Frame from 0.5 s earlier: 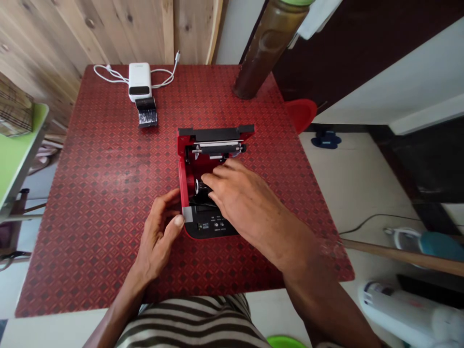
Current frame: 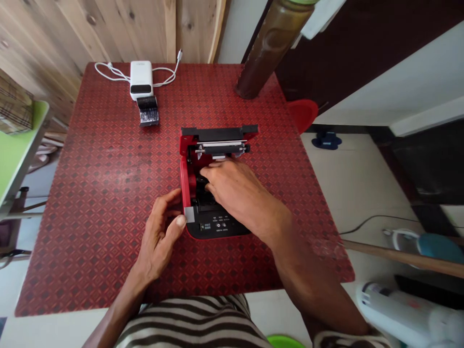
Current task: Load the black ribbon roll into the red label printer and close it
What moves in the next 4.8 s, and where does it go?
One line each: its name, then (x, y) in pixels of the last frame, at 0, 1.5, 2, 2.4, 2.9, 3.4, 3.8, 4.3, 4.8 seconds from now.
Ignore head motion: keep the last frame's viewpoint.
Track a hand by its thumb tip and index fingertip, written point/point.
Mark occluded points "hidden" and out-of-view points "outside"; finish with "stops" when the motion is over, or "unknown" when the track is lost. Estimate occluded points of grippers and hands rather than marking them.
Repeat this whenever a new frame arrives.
right hand: (213, 177)/(203, 186) (239, 202)/(219, 207) (237, 205)/(223, 207) (232, 204)/(220, 206) (248, 210)/(249, 193) (250, 212)/(248, 192) (249, 211)/(248, 191) (249, 211)/(260, 179) (248, 211)/(264, 179)

